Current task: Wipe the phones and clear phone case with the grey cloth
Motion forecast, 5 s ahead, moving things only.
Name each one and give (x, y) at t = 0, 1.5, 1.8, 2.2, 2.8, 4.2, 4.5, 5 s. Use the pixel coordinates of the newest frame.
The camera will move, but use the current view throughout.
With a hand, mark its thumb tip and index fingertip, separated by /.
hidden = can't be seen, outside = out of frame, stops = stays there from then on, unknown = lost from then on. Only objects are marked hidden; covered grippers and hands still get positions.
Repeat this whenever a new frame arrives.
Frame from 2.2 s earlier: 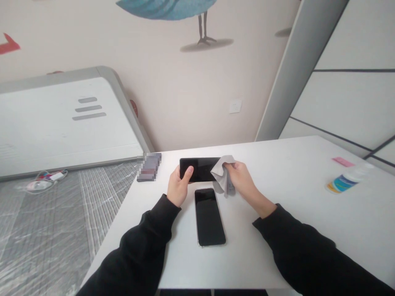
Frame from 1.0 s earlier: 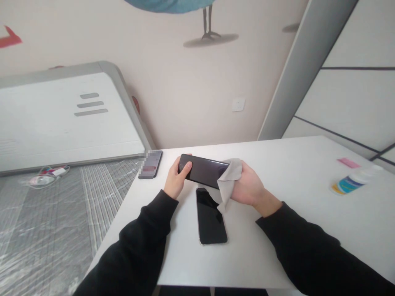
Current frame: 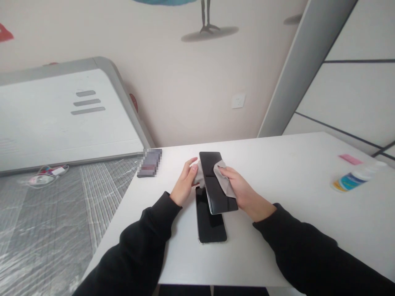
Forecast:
white-backed phone with black screen: hidden (199, 167) (196, 166) (202, 185) (216, 157) (210, 168) stops
grey cloth: hidden (223, 181) (222, 175) (219, 190) (225, 181) (214, 169) (216, 164) (215, 167)
left hand: (197, 163)/(200, 159) (179, 154)/(177, 163) (176, 152)/(176, 162) (190, 159)/(190, 162) (214, 176)/(210, 172) (194, 161)/(198, 159) (194, 160)/(197, 157) (193, 159)/(198, 156)

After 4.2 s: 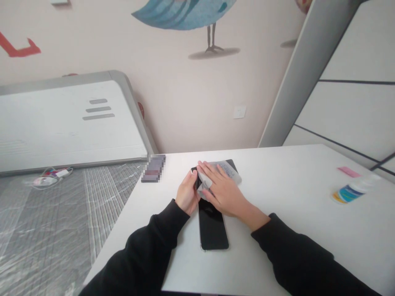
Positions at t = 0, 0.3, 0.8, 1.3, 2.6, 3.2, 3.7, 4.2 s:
white-backed phone with black screen: (214, 175) (212, 174) (212, 174) (206, 169) (201, 176) (204, 199) (236, 258) (209, 260)
grey cloth: (217, 176) (219, 171) (218, 174) (219, 173) (197, 197) (194, 217) (263, 240) (202, 263)
left hand: (198, 167)/(202, 166) (198, 167)/(201, 164) (197, 165)/(202, 162) (193, 161)/(203, 163) (189, 166)/(216, 165) (200, 191)/(211, 175) (254, 241)/(260, 220) (181, 222)/(211, 210)
right hand: (204, 186)/(199, 164) (212, 176)/(206, 159) (206, 181)/(208, 159) (216, 175)/(211, 174) (193, 202)/(186, 177) (187, 224)/(178, 188) (242, 237)/(260, 197) (201, 278)/(178, 245)

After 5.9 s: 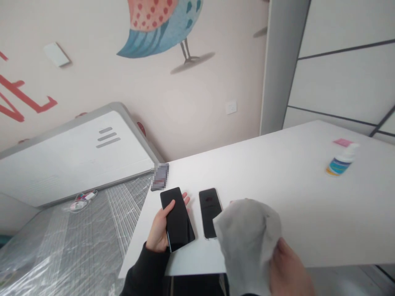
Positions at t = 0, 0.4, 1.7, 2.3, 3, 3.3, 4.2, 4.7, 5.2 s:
white-backed phone with black screen: (177, 217) (186, 213) (189, 218) stops
lilac phone: (210, 212) (210, 212) (197, 235) (202, 188) (202, 192) (202, 193) (196, 185) (201, 184) (201, 185)
clear phone case: (210, 213) (210, 213) (201, 236) (203, 190) (202, 193) (201, 194) (195, 185) (199, 183) (199, 184)
grey cloth: (248, 245) hidden (249, 214) stops
left hand: (179, 200)/(184, 194) (189, 196)/(184, 195) (178, 249)/(187, 239) (193, 183)/(206, 173) (193, 183)/(204, 176) (193, 183)/(205, 178) (189, 180)/(197, 169) (189, 183)/(199, 168) (191, 185)/(201, 169)

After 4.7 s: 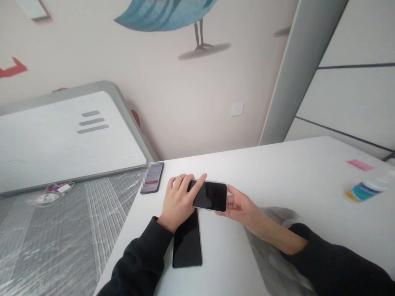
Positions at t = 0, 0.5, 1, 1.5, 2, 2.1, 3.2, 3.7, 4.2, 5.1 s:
lilac phone: (206, 195) (206, 197) (204, 198) (159, 177) (176, 179) (177, 183) (205, 207) (210, 202) (212, 200) (220, 216)
clear phone case: (207, 197) (207, 198) (210, 201) (217, 191) (230, 249) stops
grey cloth: (279, 255) (279, 255) (279, 255) (279, 255) (279, 255) (279, 255) (207, 198) (210, 214) (206, 201) (212, 203)
left hand: (190, 191)/(204, 175) (192, 194)/(206, 176) (216, 223)/(210, 179) (166, 174)/(176, 170) (167, 170)/(188, 174) (173, 172)/(185, 178) (190, 181)/(212, 178) (193, 184)/(206, 179) (193, 184)/(212, 178) (205, 195)/(220, 187)
right hand: (216, 212)/(211, 190) (218, 216)/(219, 199) (225, 213)/(217, 195) (232, 184)/(226, 184) (234, 182)/(229, 179) (251, 185)/(247, 185) (204, 193)/(195, 176) (199, 204)/(190, 182) (201, 201)/(200, 173) (212, 185)/(218, 160)

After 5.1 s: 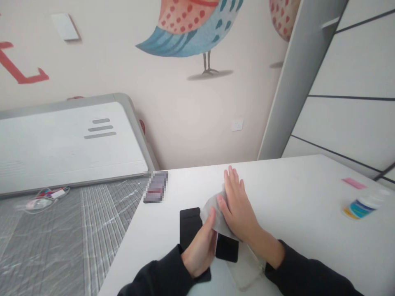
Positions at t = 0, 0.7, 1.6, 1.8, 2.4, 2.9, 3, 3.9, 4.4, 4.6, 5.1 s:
lilac phone: (227, 228) (220, 218) (210, 213) (213, 213) (224, 236) (224, 235) (224, 233) (220, 217) (217, 215) (223, 220) (210, 209)
grey cloth: (218, 215) (213, 211) (207, 226) (208, 218) (222, 214) (225, 215) (227, 212) (217, 209) (211, 217) (220, 206) (206, 227)
left hand: (214, 205)/(226, 198) (215, 209)/(224, 206) (198, 195)/(210, 191) (200, 196)/(215, 190) (226, 221)/(236, 227) (233, 229)/(228, 206) (230, 226)/(221, 195) (208, 200)/(228, 198) (200, 194)/(220, 192) (205, 197)/(230, 196) (191, 194)/(213, 193)
right hand: (218, 196)/(225, 171) (210, 205)/(211, 176) (204, 228)/(195, 198) (207, 215)/(205, 186) (226, 200)/(230, 175) (232, 200)/(225, 183) (232, 199)/(226, 183) (216, 202)/(220, 177) (205, 215)/(205, 185) (216, 197)/(225, 170) (198, 233)/(191, 202)

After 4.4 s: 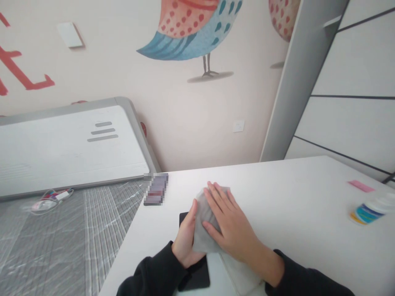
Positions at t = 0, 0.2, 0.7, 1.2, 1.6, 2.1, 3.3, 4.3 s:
lilac phone: (216, 219) (223, 223) (210, 212) (216, 216) (221, 225) (210, 212) (217, 212) (206, 236)
grey cloth: (210, 220) (219, 210) (205, 230) (211, 217) (215, 214) (205, 224) (225, 216) (219, 211)
left hand: (199, 197)/(220, 195) (204, 200)/(230, 199) (191, 196)/(213, 196) (199, 196)/(222, 194) (205, 200)/(229, 199) (192, 195)/(214, 190) (217, 221)/(219, 196) (196, 209)/(225, 199)
right hand: (204, 218)/(204, 188) (216, 199)/(225, 173) (198, 236)/(191, 205) (207, 217)/(203, 189) (213, 207)/(217, 181) (204, 224)/(199, 196) (226, 196)/(218, 196) (203, 260)/(198, 221)

